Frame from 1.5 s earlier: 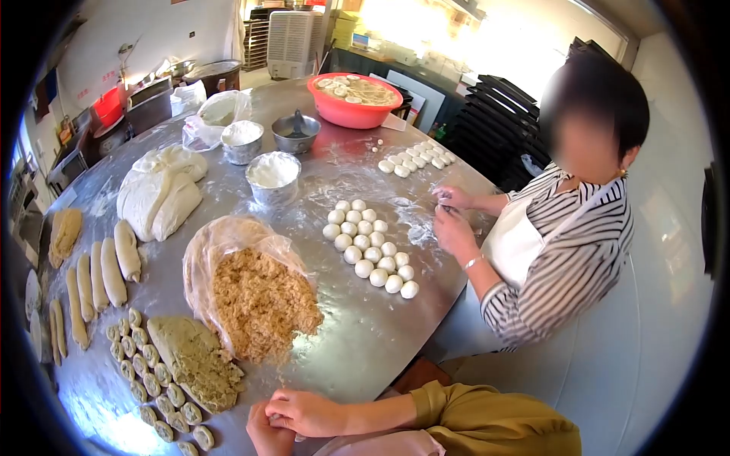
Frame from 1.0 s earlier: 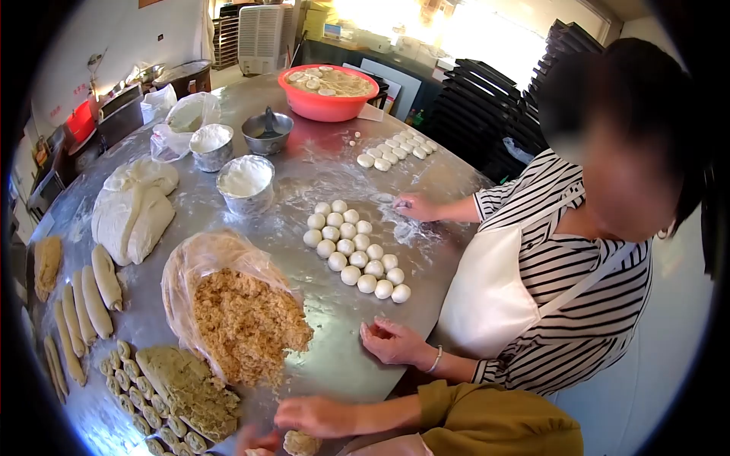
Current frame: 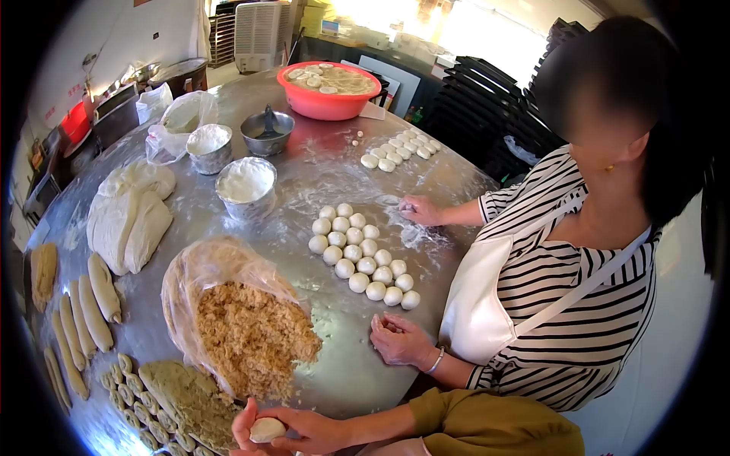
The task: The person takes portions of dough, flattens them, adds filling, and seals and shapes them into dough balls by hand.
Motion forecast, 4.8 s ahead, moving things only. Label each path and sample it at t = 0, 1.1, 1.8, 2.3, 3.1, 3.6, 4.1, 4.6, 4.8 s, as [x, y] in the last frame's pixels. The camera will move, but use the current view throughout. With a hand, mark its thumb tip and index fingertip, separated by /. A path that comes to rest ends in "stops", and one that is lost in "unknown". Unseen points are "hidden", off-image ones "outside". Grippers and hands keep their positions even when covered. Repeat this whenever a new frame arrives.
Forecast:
white filled dough ball: [267, 430] outside [388, 237] [381, 239] [374, 235] stops
pinch of green filling: hidden hidden hidden hidden hidden [193, 439] outside outside hidden
left hand: [235, 448]/[240, 411] outside/[276, 450] outside outside outside outside outside outside outside
right hand: [274, 446]/[261, 435] [293, 455]/outside [389, 227]/[392, 234] [376, 225]/[387, 231] [246, 438]/[230, 428] [200, 439]/[190, 434] outside outside outside/[209, 453]

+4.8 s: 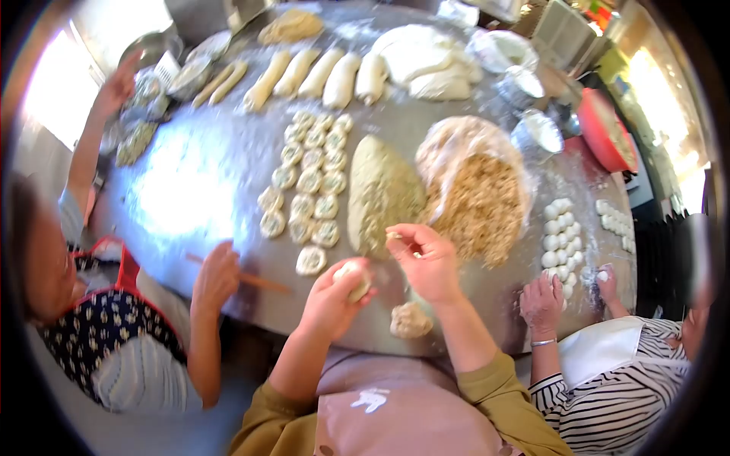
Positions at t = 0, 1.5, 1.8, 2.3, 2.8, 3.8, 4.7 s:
round stuffed dough piece: [354, 280] [404, 318] [416, 317] [417, 301] [400, 301] hidden [466, 271]
pinch of orange-brown filling: hidden hidden hidden [470, 262] [490, 247] hidden [482, 273]
left hand: [355, 271]/[363, 261] [415, 314]/[420, 302] [424, 312]/[432, 301] [423, 301]/[435, 287] [414, 296]/[423, 291] [444, 262]/[460, 260] [464, 262]/[475, 258]
right hand: [389, 245]/[392, 231] [455, 309]/[465, 290] [458, 260]/[473, 251] [465, 276]/[466, 269] [487, 250]/[490, 247] [460, 279]/[461, 269] [484, 294]/[509, 263]

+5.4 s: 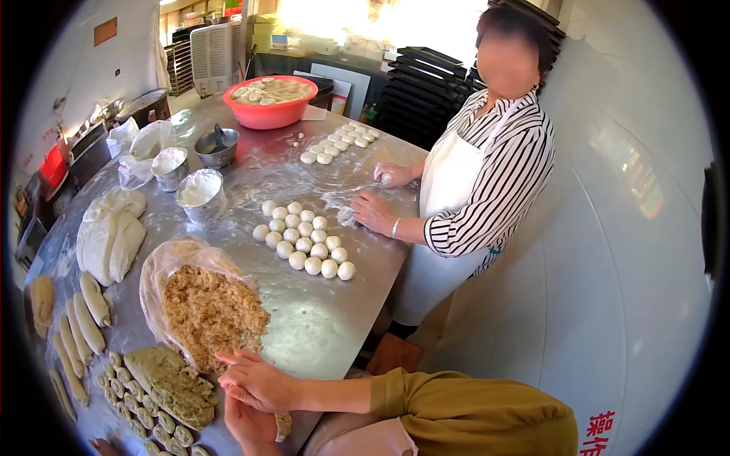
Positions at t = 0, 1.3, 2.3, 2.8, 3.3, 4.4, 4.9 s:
round stuffed dough piece: hidden hidden hidden [254, 445] [233, 455] [221, 436] [213, 448]
left hand: [227, 386]/[233, 366] [195, 421]/[193, 381] [231, 417]/[224, 411] [254, 437]/[260, 438] [193, 441]/[224, 454] [203, 436]/[202, 410] [203, 453]/[192, 423]
right hand: [231, 392]/[230, 385] [211, 388]/[209, 381] [223, 429]/[214, 420] [237, 396]/[235, 395] [261, 441]/[246, 430] [219, 428]/[217, 425] [209, 424]/[204, 431]

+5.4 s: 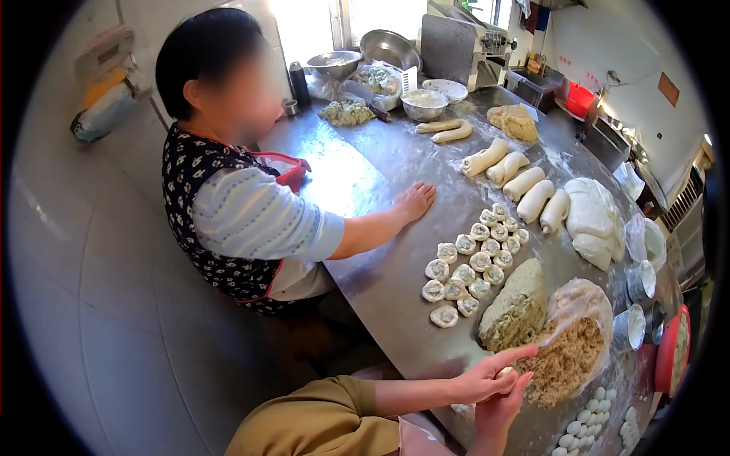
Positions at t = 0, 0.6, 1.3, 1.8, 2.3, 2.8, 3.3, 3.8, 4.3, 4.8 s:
round stuffed dough piece: [505, 375] [518, 399] outside outside stops
round stuffed dough piece: [444, 316] [444, 316] [444, 316] [444, 316] [444, 316] [444, 316] [450, 318] [465, 342] [493, 363] [487, 369]
left hand: [518, 370]/[530, 360] [540, 399]/[546, 370] [528, 395]/[532, 375] [506, 388]/[511, 379] [498, 383]/[505, 377] [443, 309]/[428, 291] [452, 324]/[441, 316] [470, 335]/[480, 333] [501, 361]/[507, 359] [501, 363]/[505, 354]
right hand: [531, 375]/[509, 360] [530, 391]/[505, 390] outside outside outside [532, 383]/[544, 376] [503, 355]/[513, 350] [498, 364]/[507, 359] [502, 372]/[509, 365] [550, 373]/[559, 366]

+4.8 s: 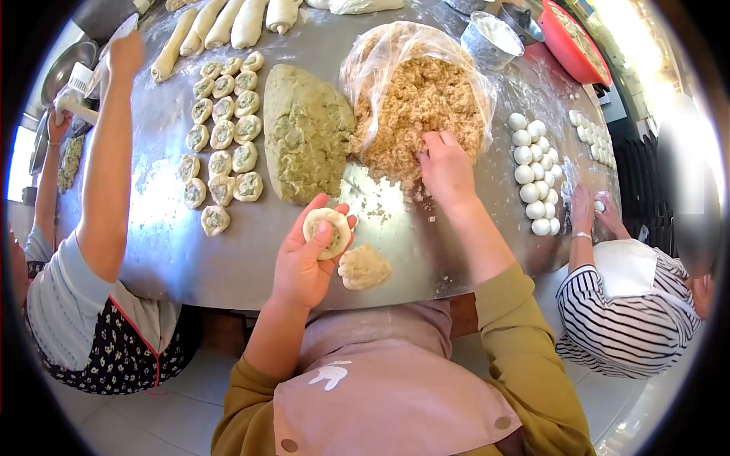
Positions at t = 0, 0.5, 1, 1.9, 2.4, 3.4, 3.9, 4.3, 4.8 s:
round stuffed dough piece: [326, 233] [363, 215] [366, 198] [360, 220] hidden hidden hidden hidden [349, 281]
pinch of orange-brown filling: [424, 145] [439, 149] [384, 195] hidden hidden hidden hidden hidden hidden
left hand: [323, 222]/[327, 199] [367, 207]/[374, 191] [369, 189]/[378, 175] [365, 211]/[378, 193] [378, 208]/[387, 186] [418, 305]/[387, 182] [421, 285]/[429, 235] [383, 249]/[380, 233] [373, 283]/[374, 280]
right hand: [423, 155]/[426, 139] [444, 151]/[440, 145] [387, 208]/[385, 188] [369, 235]/[377, 198] [389, 218]/[394, 202] [369, 218]/[376, 177] [395, 182]/[399, 149] [368, 264]/[372, 236] [405, 239]/[408, 235]

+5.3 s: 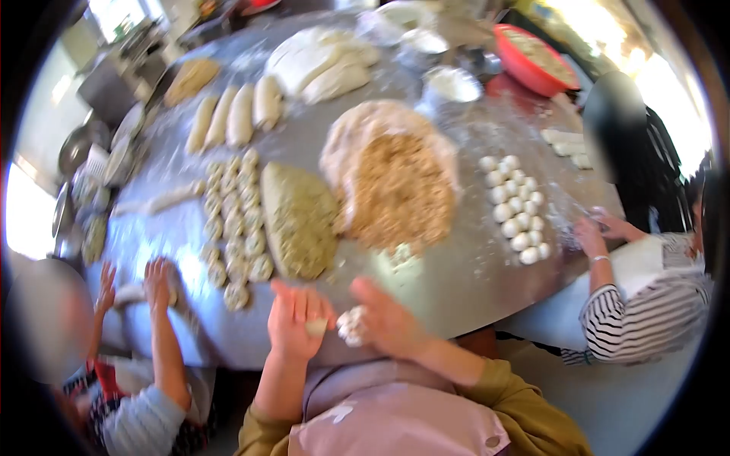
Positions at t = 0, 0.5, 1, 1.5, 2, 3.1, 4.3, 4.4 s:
round stuffed dough piece: [316, 326] [315, 293] [448, 257] [544, 216] hidden hidden hidden hidden
left hand: [268, 284]/[296, 321] [265, 285]/[300, 249] [325, 278]/[358, 242] [330, 285]/[344, 271] [307, 283]/[312, 263] [177, 311]/[179, 314] [211, 308]/[193, 301] [223, 311]/[203, 309]
right hand: [356, 318]/[355, 291] [321, 290]/[317, 279] [468, 248]/[449, 250] [549, 203]/[555, 215] [554, 154]/[555, 155] [485, 173]/[489, 174] [344, 249]/[336, 221] [341, 241]/[334, 217]

